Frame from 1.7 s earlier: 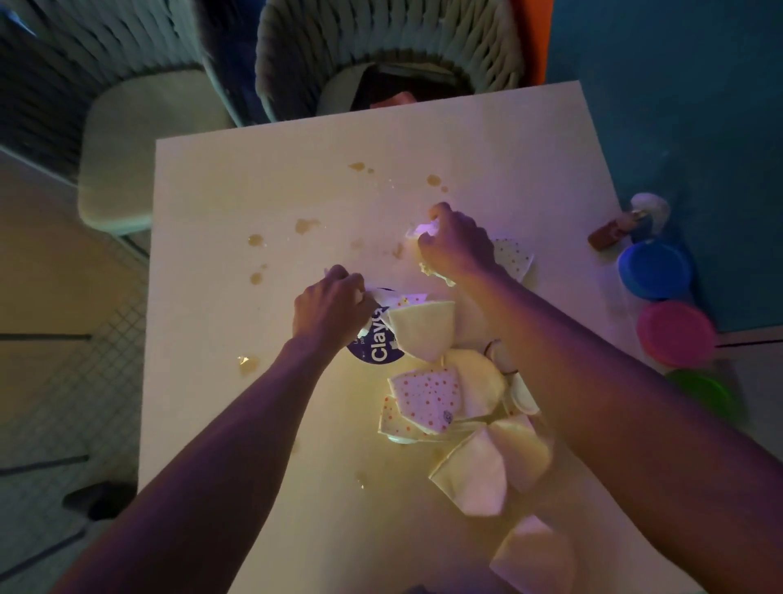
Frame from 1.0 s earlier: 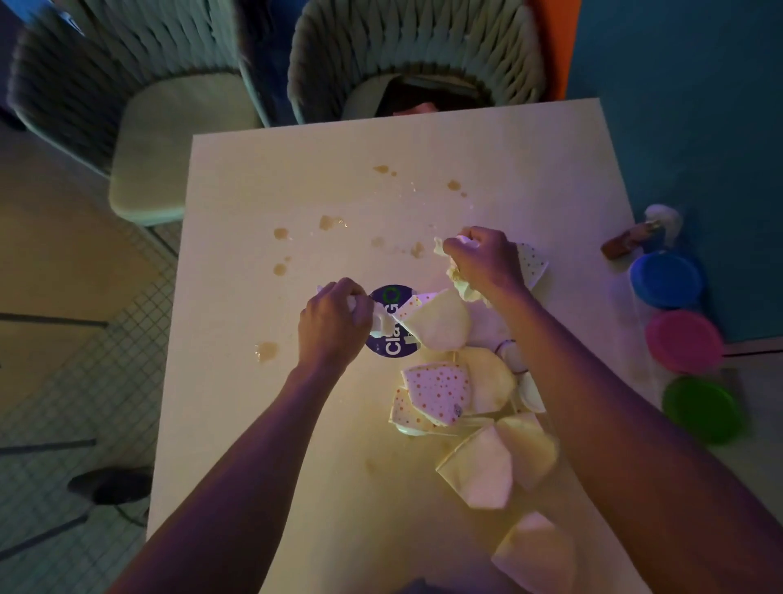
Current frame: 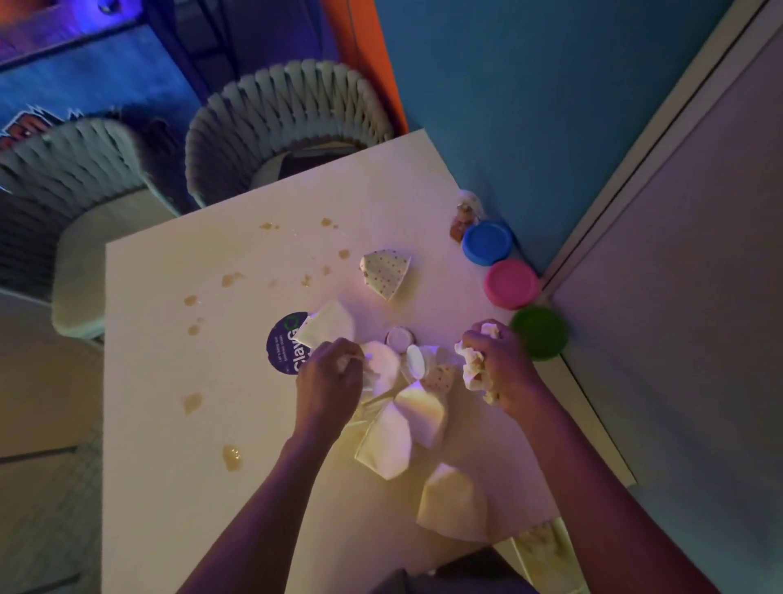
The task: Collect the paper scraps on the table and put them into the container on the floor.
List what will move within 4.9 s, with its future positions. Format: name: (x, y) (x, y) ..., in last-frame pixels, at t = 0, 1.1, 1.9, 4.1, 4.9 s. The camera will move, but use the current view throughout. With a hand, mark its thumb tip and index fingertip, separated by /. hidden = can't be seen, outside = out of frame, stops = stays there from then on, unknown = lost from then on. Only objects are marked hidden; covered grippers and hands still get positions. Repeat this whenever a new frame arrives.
crumpled stained paper wad: (477, 365) outside outside (528, 538) outside
crumpled white paper scrap: (357, 370) (469, 552) outside (537, 524) (563, 582)
left hand: (353, 363)/(363, 360) (483, 573)/(475, 557) outside (536, 538)/(552, 533) outside/(563, 588)
right hand: (462, 345)/(474, 341) outside outside (540, 532)/(553, 541) outside

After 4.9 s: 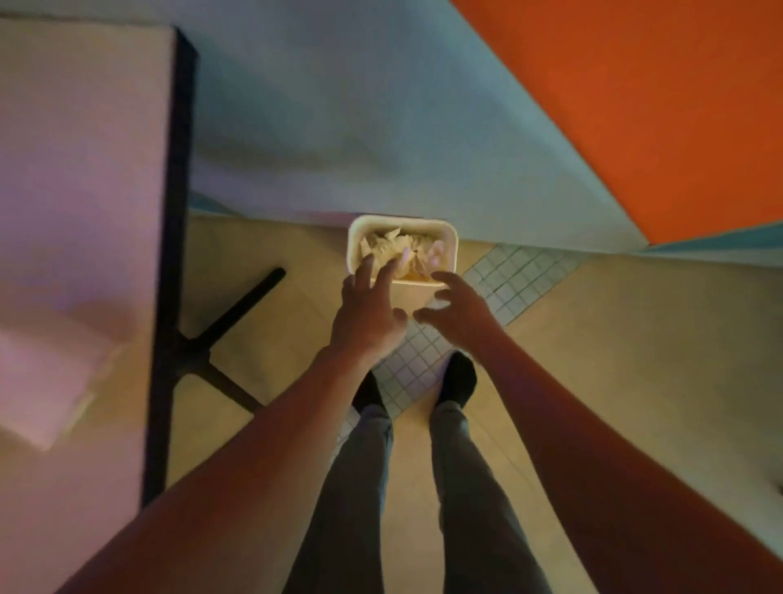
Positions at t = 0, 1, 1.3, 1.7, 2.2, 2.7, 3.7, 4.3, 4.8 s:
flattened white paper cup: (51, 377) (51, 377) (51, 377) (51, 377) (6, 389) outside outside outside outside
left hand: (400, 309)/(395, 255) (46, 558)/outside outside outside outside outside outside outside outside
right hand: (413, 314)/(432, 274) (79, 446)/(87, 313) outside outside outside outside outside outside outside

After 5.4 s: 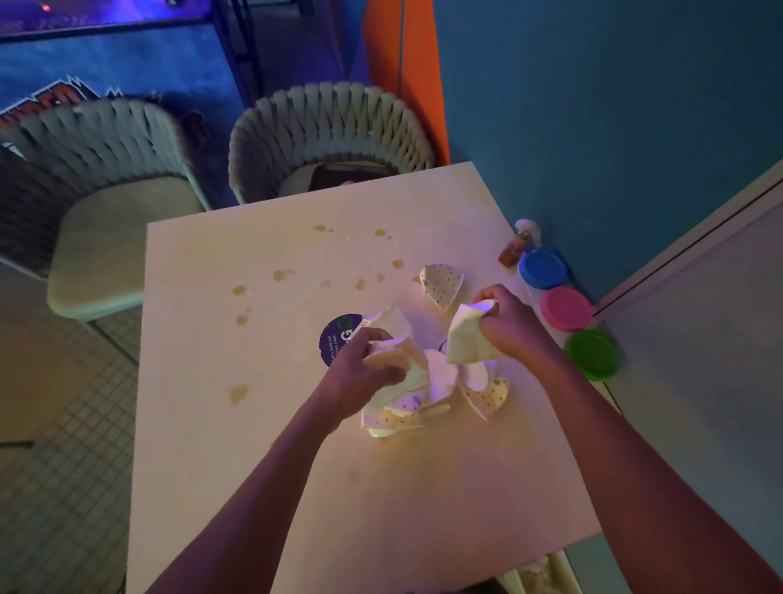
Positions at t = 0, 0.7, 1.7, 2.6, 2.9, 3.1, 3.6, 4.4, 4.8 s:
flattened white paper cup: (396, 366) (427, 329) (432, 321) (496, 396) (582, 486) (653, 579) outside (563, 592) (551, 558)
flattened white paper cup: (394, 383) (436, 333) (445, 324) (507, 421) (614, 529) outside outside outside (561, 582)
flattened white paper cup: (470, 334) (438, 286) (445, 286) (562, 388) (675, 532) outside outside outside outside
crushed polka-dot paper cup: (442, 284) hidden (430, 280) (542, 367) (651, 495) outside outside outside hidden
left hand: (402, 376)/(394, 347) (433, 335)/(422, 312) (441, 329)/(428, 306) (493, 411)/(492, 374) (574, 499)/(583, 465) (642, 590)/(653, 552) outside outside/(570, 584) (540, 555)/(554, 548)
right hand: (480, 316)/(474, 305) (438, 273)/(433, 250) (455, 297)/(460, 281) (548, 403)/(563, 389) (646, 539)/(672, 533) outside outside outside outside

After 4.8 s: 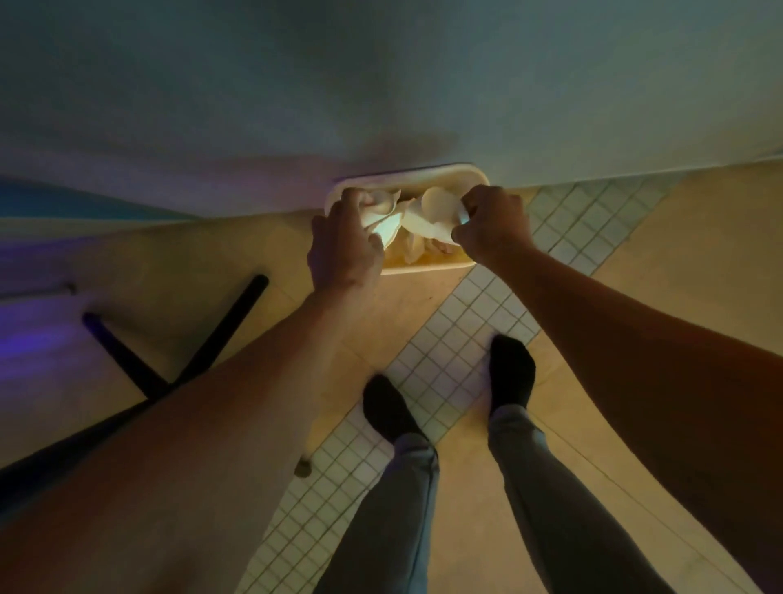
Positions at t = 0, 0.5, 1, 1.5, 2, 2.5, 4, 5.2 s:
flattened white paper cup: (380, 214) (400, 203) (390, 204) (373, 226) (373, 226) (373, 226) hidden hidden
flattened white paper cup: (385, 228) (402, 210) (391, 214) (354, 236) (354, 236) hidden hidden hidden
flattened white paper cup: (434, 214) (424, 217) (416, 223) (407, 231) (407, 231) (407, 231) hidden hidden
left hand: (372, 232)/(366, 201) (393, 228)/(388, 193) (393, 233)/(377, 190) (381, 265)/(358, 199) (285, 351)/(119, 89) unknown
right hand: (456, 235)/(457, 209) (437, 232)/(446, 206) (436, 240)/(450, 198) (438, 250)/(437, 188) (438, 270)/(417, 96) unknown

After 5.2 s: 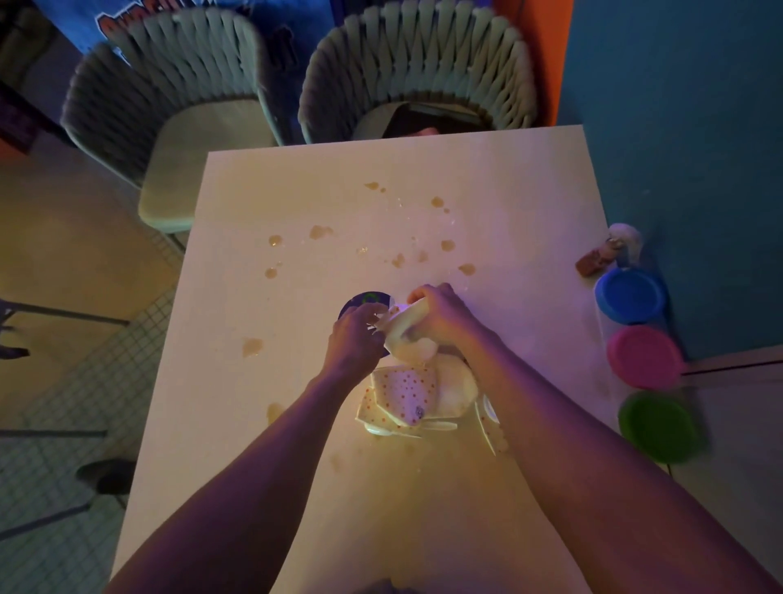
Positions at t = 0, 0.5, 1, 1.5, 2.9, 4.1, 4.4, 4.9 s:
flattened paper cup with dotted underside: (410, 333) (415, 346) (440, 318) (482, 366) (462, 438) (448, 464) (435, 532) outside
stacked flattened polka-dot paper cups: (403, 396) (403, 396) (416, 401) (424, 399) (392, 400) (369, 418) (378, 462) outside
left hand: (380, 334)/(386, 310) (384, 333)/(395, 308) (416, 383)/(388, 341) (416, 394)/(421, 356) (410, 380)/(383, 360) (387, 394)/(366, 366) (398, 445)/(381, 404) outside/(484, 589)
right hand: (404, 341)/(409, 304) (408, 345)/(414, 318) (439, 314)/(453, 291) (481, 360)/(496, 358) (451, 433)/(483, 399) (439, 460)/(461, 441) (427, 526)/(462, 499) outside

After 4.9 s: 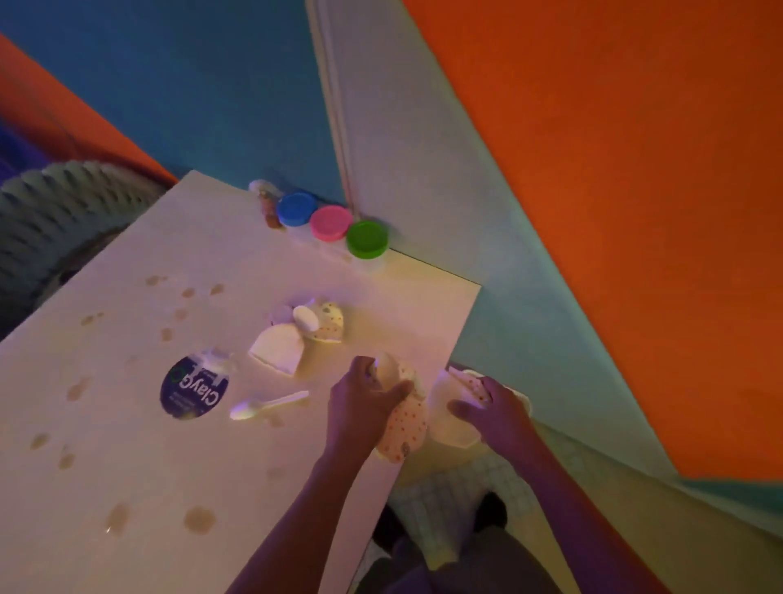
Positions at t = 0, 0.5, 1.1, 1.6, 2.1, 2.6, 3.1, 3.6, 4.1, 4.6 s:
flattened paper cup with dotted underside: (456, 408) (649, 453) (656, 463) (595, 440) (540, 423) (511, 410) (504, 411) (517, 408) stops
stacked flattened polka-dot paper cups: (400, 412) (530, 433) (546, 445) (514, 428) (484, 407) (487, 398) (486, 400) (477, 400) stops
left hand: (408, 384)/(379, 373) (551, 412)/(522, 392) (570, 426)/(544, 405) (535, 414)/(514, 393) (500, 401)/(488, 381) (501, 398)/(493, 381) (490, 401)/(489, 387) (487, 413)/(486, 393) (510, 419)/(505, 396) (510, 428)/(498, 398)
right hand: (450, 407)/(466, 397) (580, 453)/(592, 449) (594, 467)/(600, 463) (559, 449)/(566, 445) (521, 428)/(529, 423) (500, 412)/(507, 405) (493, 421)/(503, 409) (508, 420)/(519, 402) (534, 436)/(542, 416) (521, 435)/(522, 406)

